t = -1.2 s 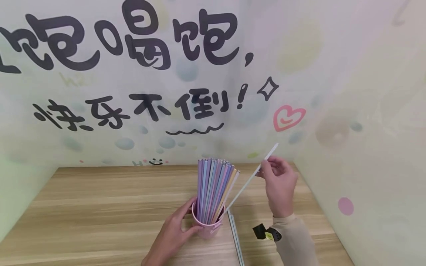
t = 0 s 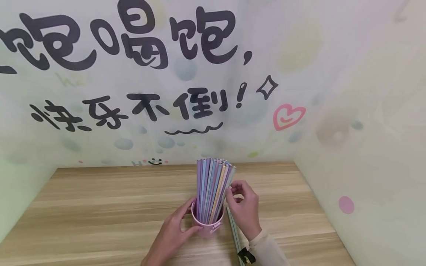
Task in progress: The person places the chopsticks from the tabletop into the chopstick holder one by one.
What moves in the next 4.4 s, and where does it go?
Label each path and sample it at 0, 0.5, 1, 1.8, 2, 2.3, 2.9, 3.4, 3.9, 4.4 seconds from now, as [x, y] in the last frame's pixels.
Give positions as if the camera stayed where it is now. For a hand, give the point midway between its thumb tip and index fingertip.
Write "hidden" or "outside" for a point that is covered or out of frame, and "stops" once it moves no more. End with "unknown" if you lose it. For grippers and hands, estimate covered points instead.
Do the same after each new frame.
pale blue-green chopstick: [238, 240] [238, 240] [238, 240] [238, 241] [238, 241] [238, 241] [238, 242] [246, 239] [248, 205] [239, 181]
right hand: [228, 188] [235, 206] [235, 223] [234, 224] [234, 224] [233, 225] [233, 227] [243, 219] [258, 176] [258, 155]

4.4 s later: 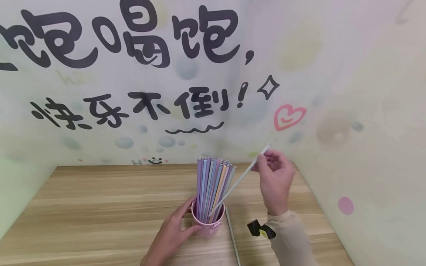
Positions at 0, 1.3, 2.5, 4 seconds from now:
pale blue-green chopstick: [240, 180] [226, 197] stops
pale blue-green chopstick: [233, 237] [233, 237] [233, 237] [251, 203]
right hand: [259, 155] [235, 185] [229, 218] [264, 177]

